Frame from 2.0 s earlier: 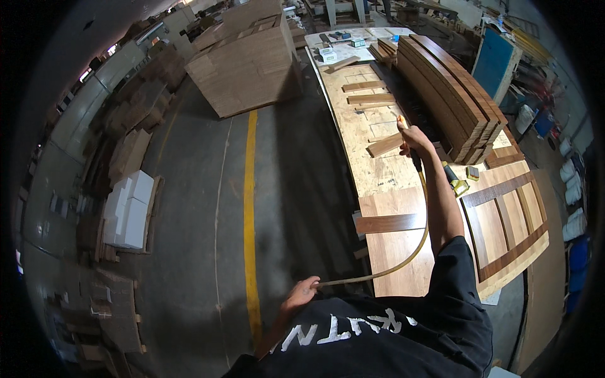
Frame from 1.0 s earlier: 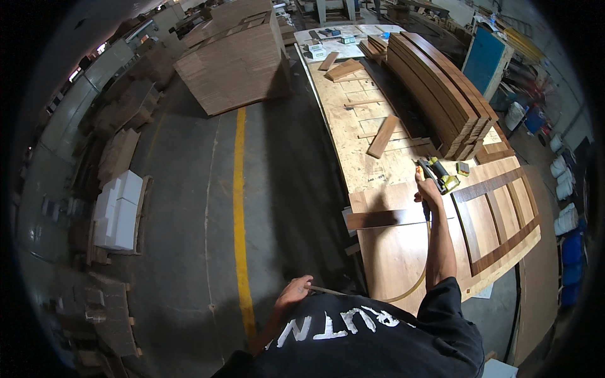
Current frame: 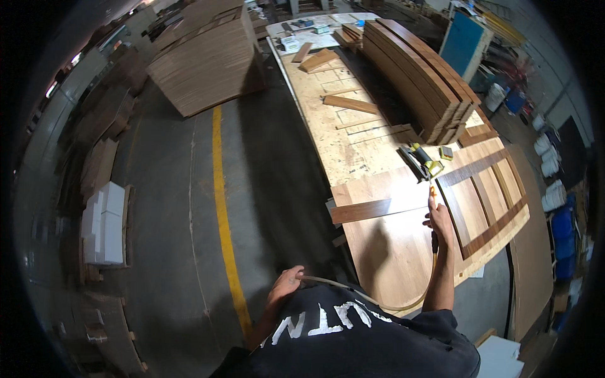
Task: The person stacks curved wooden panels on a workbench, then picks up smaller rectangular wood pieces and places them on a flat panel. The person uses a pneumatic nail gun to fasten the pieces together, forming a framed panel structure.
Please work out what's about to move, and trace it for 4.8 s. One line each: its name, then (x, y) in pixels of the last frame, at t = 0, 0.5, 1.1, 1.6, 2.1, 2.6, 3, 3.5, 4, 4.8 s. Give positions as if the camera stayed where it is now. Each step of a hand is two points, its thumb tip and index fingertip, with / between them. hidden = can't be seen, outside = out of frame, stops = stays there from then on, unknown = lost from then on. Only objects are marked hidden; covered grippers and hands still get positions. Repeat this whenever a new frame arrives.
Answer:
orange air blow gun: (433, 196) (455, 189) (463, 195) (449, 210) (437, 223) (359, 221) (275, 302) (244, 350) (246, 371) (259, 235)
beige air hose: (397, 308) (384, 291) (382, 252) (383, 290) (380, 293) (324, 267) (269, 290) (213, 308) (203, 332) hidden
left hand: (296, 279)/(302, 267) (293, 277)/(300, 265) (304, 276)/(307, 271) (299, 279)/(306, 269) (303, 276)/(310, 266) (310, 281)/(306, 278) (268, 327)/(266, 326) (276, 367)/(280, 365) (299, 375)/(304, 372) (268, 365)/(274, 361)
right hand: (431, 196)/(428, 215) (449, 193)/(442, 207) (453, 191)/(459, 189) (442, 201)/(439, 213) (430, 215)/(428, 223) (356, 224)/(331, 218) (284, 314)/(276, 306) (251, 357)/(244, 341) (252, 375)/(242, 363) (259, 246)/(269, 241)

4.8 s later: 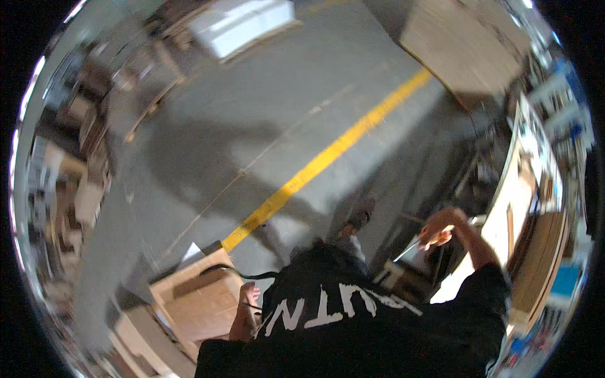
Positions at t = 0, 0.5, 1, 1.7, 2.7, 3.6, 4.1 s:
orange air blow gun: (427, 240) (450, 204) (458, 154) (506, 184) (524, 158) (523, 179) (516, 172)
left hand: (251, 280)/(257, 281) (314, 166)/(311, 169) (327, 140)/(322, 146) (447, 108)/(444, 110) (523, 169)/(526, 170) stops
right hand: (421, 248)/(424, 250) (450, 211)/(452, 216) (454, 156)/(459, 166) (506, 177)/(500, 180) (525, 152)/(521, 157) (524, 175)/(519, 175) (517, 170)/(513, 167)

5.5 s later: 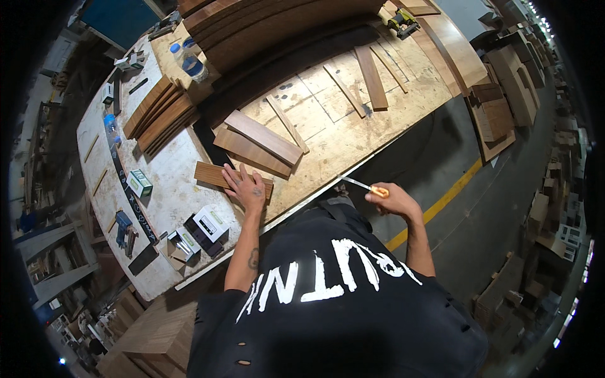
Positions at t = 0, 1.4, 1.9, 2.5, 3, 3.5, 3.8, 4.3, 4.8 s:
orange air blow gun: (378, 191) (468, 224) (490, 193) (503, 131) (495, 90) (491, 78) (487, 75) (497, 81) (495, 71)
long dark wooden strip: (444, 59) (444, 59) (444, 59) (444, 59) (445, 53) (427, 69) (432, 67) (440, 83) (440, 83)
ladder-shaped wooden frame: outside outside outside outside outside outside outside outside (441, 3)
left hand: (255, 174)/(241, 165) (426, 171)/(419, 158) (460, 149)/(453, 141) (450, 105)/(440, 106) (448, 67)/(435, 53) (431, 85)/(420, 70) (424, 55)/(415, 49) (414, 22)/(405, 11) (442, 48)/(438, 39)
right hand: (366, 198)/(373, 201) (463, 224)/(460, 228) (489, 198)/(485, 202) (501, 125)/(499, 130) (492, 88)/(490, 92) (490, 78)/(488, 81) (486, 73)/(483, 76) (493, 77)/(492, 80) (492, 69)/(491, 72)

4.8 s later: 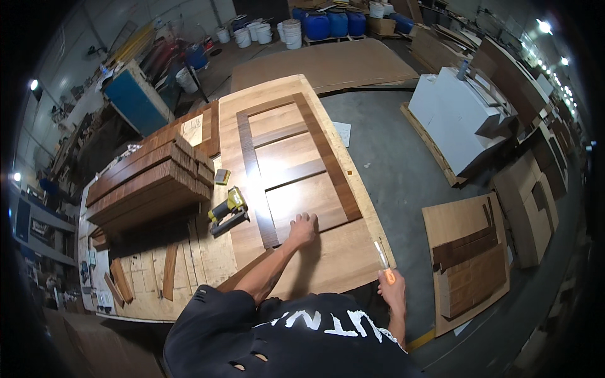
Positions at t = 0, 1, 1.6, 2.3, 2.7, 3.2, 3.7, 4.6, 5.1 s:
orange air blow gun: (389, 275) (372, 259) (380, 248) (343, 144) (332, 134) (337, 146) (314, 199) (354, 297) (352, 292)
beige air hose: hidden hidden hidden (368, 246) (359, 237) (359, 237) hidden hidden hidden
ladder-shaped wooden frame: (293, 165) (301, 188) (299, 187) (297, 187) (299, 186) (302, 186) (298, 189) stops
left hand: (311, 233)/(312, 217) (320, 269)/(323, 248) unknown
right hand: (379, 274)/(384, 274) (357, 258)/(361, 262) (368, 246)/(374, 250) (335, 148)/(342, 155) (325, 138)/(332, 146) (329, 147)/(335, 154) (307, 206)/(316, 209) (346, 304)/(352, 299) (344, 299)/(350, 296)

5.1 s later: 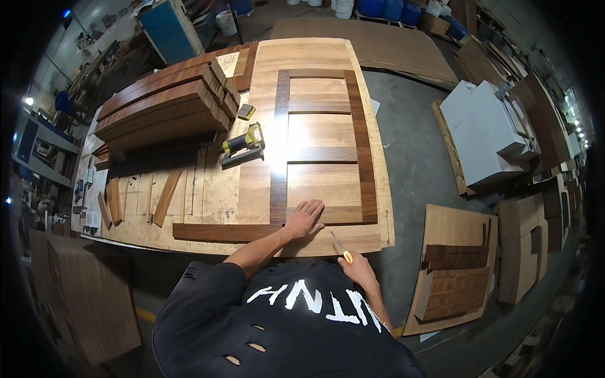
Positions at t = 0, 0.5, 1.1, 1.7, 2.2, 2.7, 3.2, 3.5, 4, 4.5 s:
orange air blow gun: (348, 257) (351, 263) (319, 300) (335, 332) (319, 326) (318, 335) (323, 322) (310, 328) (275, 320) (287, 335)
beige air hose: hidden hidden hidden (420, 350) (387, 361) (404, 346) (397, 369) (388, 370) (370, 330) (387, 339)
left hand: (322, 226)/(322, 204) (322, 225)/(321, 203) (281, 247)/(283, 238) (249, 291)/(247, 291) (253, 293)/(252, 286) (252, 293)/(250, 286) (246, 296)/(244, 290) (248, 302)/(247, 293) (243, 318)/(248, 313) (250, 326)/(251, 324)
right hand: (338, 262)/(344, 261) (337, 270)/(343, 269) (306, 306)/(313, 305) (327, 344)/(336, 344) (313, 334)/(322, 336) (312, 342)/(324, 344) (317, 326)/(327, 328) (303, 334)/(316, 338) (271, 331)/(283, 325) (281, 345)/(295, 342)

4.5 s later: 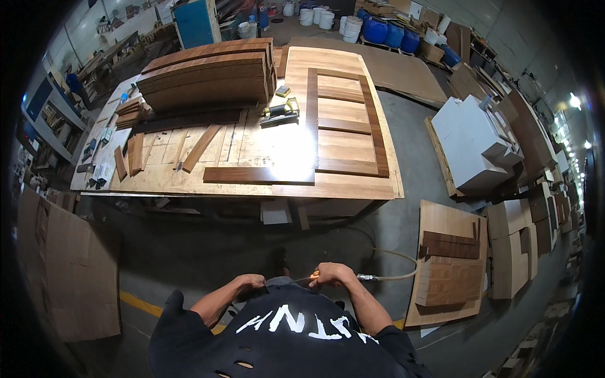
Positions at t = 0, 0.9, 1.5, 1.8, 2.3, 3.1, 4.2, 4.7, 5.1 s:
orange air blow gun: (316, 275) (308, 296) (307, 294) (304, 292) (304, 295) (303, 293) (280, 289) (250, 282) (243, 281)
beige air hose: (416, 265) (407, 260) (396, 264) (391, 250) (388, 264) (381, 252) (350, 249) (307, 237) (291, 240)
left hand: (263, 290)/(263, 290) (280, 298)/(277, 294) (280, 297)/(282, 286) (282, 299)/(284, 288) (282, 302)/(284, 293) (280, 293)/(277, 284) (259, 286)/(255, 278) (231, 279)/(228, 273) (223, 288)/(220, 284)
right hand: (309, 287)/(323, 285) (308, 308)/(315, 298) (304, 303)/(307, 298) (302, 302)/(303, 298) (300, 303)/(301, 299) (300, 301)/(300, 297) (277, 300)/(278, 295) (245, 293)/(249, 291) (242, 294)/(243, 292)

